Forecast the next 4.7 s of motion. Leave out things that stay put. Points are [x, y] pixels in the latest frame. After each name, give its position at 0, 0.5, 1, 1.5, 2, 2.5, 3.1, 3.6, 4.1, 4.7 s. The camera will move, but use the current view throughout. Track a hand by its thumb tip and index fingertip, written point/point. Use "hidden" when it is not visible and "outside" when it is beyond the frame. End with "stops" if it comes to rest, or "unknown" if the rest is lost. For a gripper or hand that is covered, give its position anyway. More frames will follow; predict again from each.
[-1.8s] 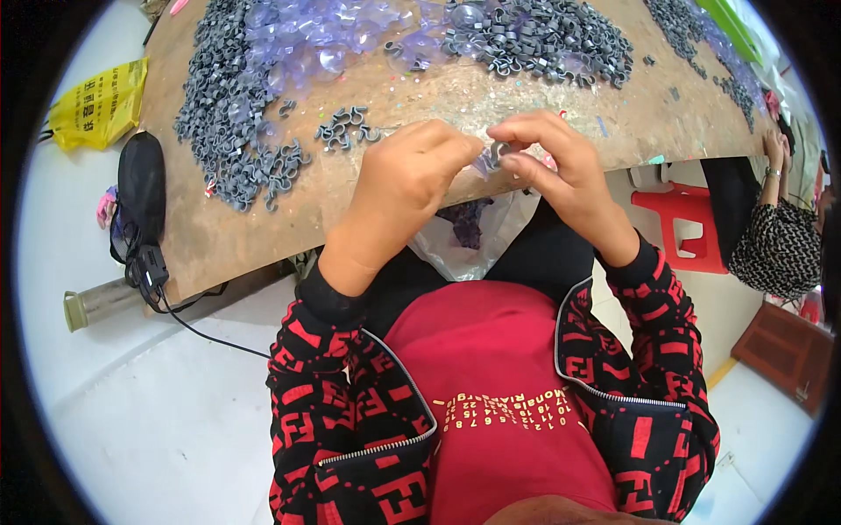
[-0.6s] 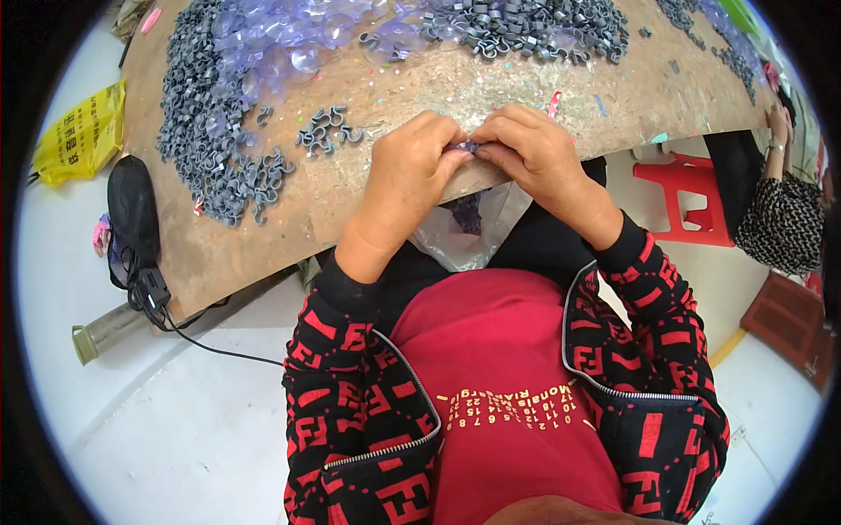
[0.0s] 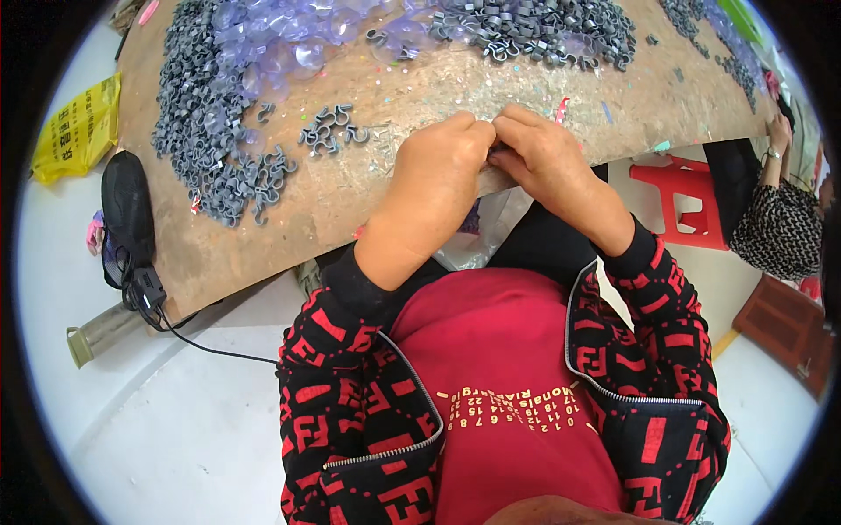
translucent purple suction cup: [485, 198] [496, 235] hidden hidden hidden hidden hidden hidden hidden hidden
gray plastic clip: [482, 195] [484, 228] hidden hidden hidden hidden hidden hidden hidden hidden
translucent purple suction cup: hidden hidden hidden hidden [334, 76] [292, 64] [442, 131] [460, 148] [474, 153] [475, 164]
gray plastic clip: [406, 54] [406, 54] [407, 55] [413, 78] [413, 78] [436, 92] [475, 121] [513, 129] [507, 148] [506, 155]
clear suction cup: hidden hidden [403, 33] [470, 75] [492, 101] [482, 86] [469, 67] stops
left hand: [477, 157]/[479, 146] [480, 239]/[488, 213] [393, 142]/[392, 117] [302, 56]/[301, 50] [321, 70]/[319, 70] [284, 68]/[283, 68] [426, 138]/[423, 99] [452, 148]/[456, 136] [461, 154]/[471, 145] [467, 165]/[466, 140]
right hand: [496, 154]/[495, 143] [500, 142]/[489, 120] [425, 57]/[414, 42] [473, 78]/[471, 64] [498, 116]/[501, 105] [422, 84]/[408, 76] [474, 134]/[459, 109] [510, 139]/[514, 119] [514, 160]/[511, 131] [510, 166]/[513, 144]

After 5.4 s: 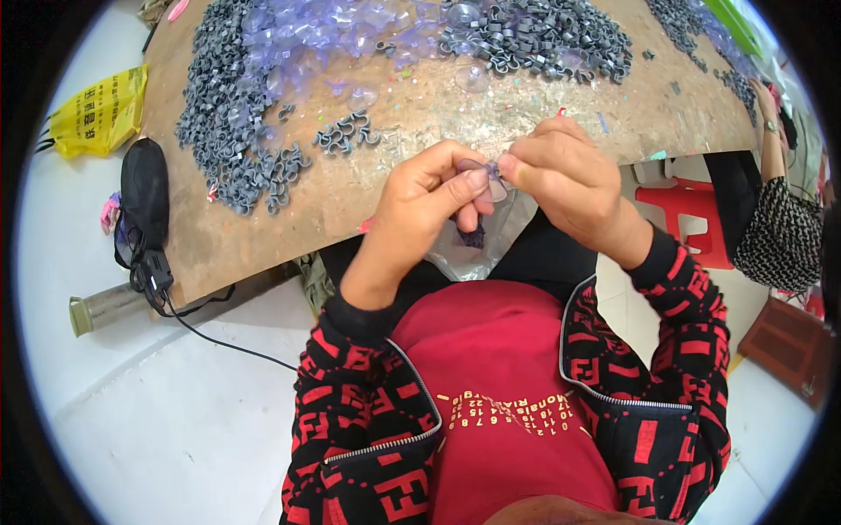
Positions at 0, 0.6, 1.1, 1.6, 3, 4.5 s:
translucent purple suction cup: [481, 179] [464, 159] [459, 164] [460, 164] [462, 149] hidden
gray plastic clip: [494, 168] [473, 155] [475, 158] [472, 160] [482, 150] hidden
left hand: [479, 174]/[488, 171] [444, 160]/[457, 147] [457, 176]/[463, 150] [458, 172]/[463, 154] [464, 159]/[467, 136] [482, 254]/[475, 221]
right hand: [513, 176]/[508, 166] [484, 160]/[475, 143] [487, 166]/[484, 150] [485, 162]/[485, 149] [486, 159]/[490, 143] [481, 78]/[474, 59]

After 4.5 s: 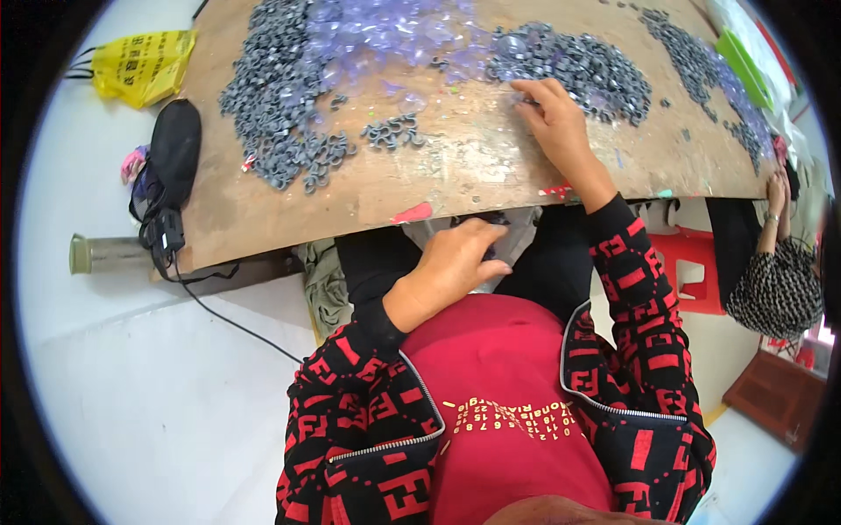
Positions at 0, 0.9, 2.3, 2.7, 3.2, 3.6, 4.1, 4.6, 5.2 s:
clear suction cup: [519, 98] [504, 134] stops
translucent purple suction cup: [392, 89] [372, 107] [496, 161] [500, 169] [503, 171] [504, 174] [501, 184] [482, 174] [488, 173]
gray plastic clip: [414, 139] [417, 139] [524, 161] [531, 158] [525, 164] [517, 168] [505, 169] [495, 170] [497, 172]
left hand: [500, 263]/[498, 232] [351, 105]/[363, 106] [490, 162]/[496, 151] [494, 171]/[496, 159] [494, 172]/[496, 160] [490, 174]/[494, 161] [489, 176]/[494, 171] [481, 189]/[488, 164] [488, 183]/[483, 167]
right hand: [521, 105]/[518, 88] [418, 146]/[414, 131] [526, 176]/[530, 153] [530, 175]/[535, 152] [527, 180]/[529, 155] [523, 175]/[526, 159] [525, 198]/[516, 186] [501, 179]/[499, 160] [504, 181]/[506, 169]

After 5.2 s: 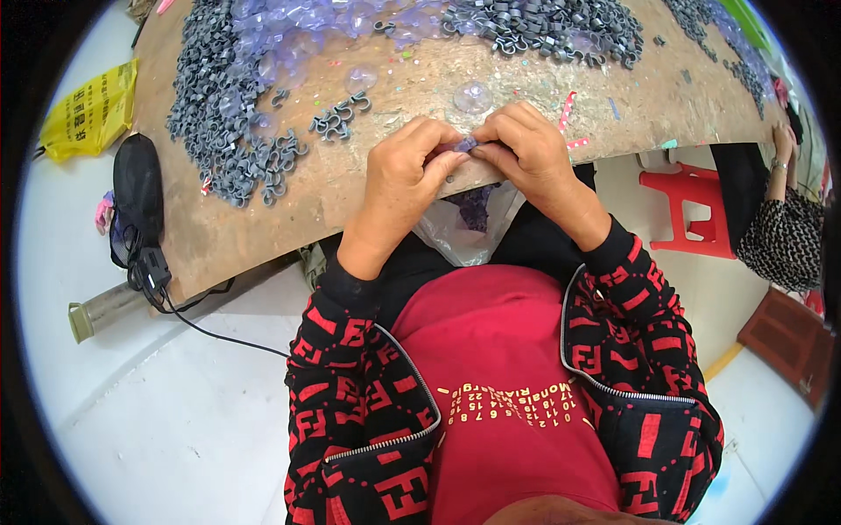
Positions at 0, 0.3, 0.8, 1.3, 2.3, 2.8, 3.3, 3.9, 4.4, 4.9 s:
left hand: [462, 157]/[453, 139] [460, 151]/[458, 135] [462, 148]/[466, 138] [462, 141]/[469, 135] [463, 150]/[467, 131] [465, 152]/[468, 140] [468, 157]/[471, 143] [470, 156]/[470, 132] stops

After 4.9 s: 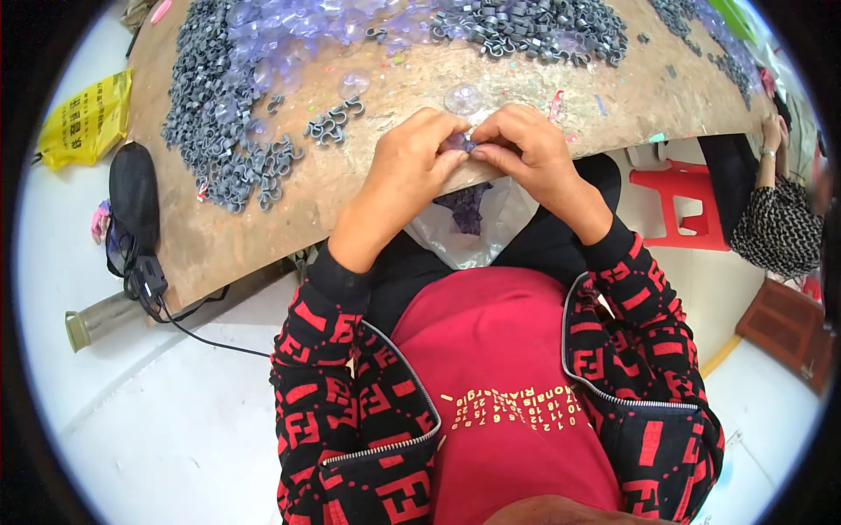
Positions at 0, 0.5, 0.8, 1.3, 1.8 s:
left hand: [461, 151]/[461, 132] [459, 157]/[455, 150] [456, 158]/[461, 151] [457, 161]/[455, 143] [476, 234]/[484, 200]
right hand: [481, 150]/[480, 134] [485, 151]/[479, 137] [483, 151]/[481, 135] [494, 147]/[487, 129] [477, 104]/[466, 84]

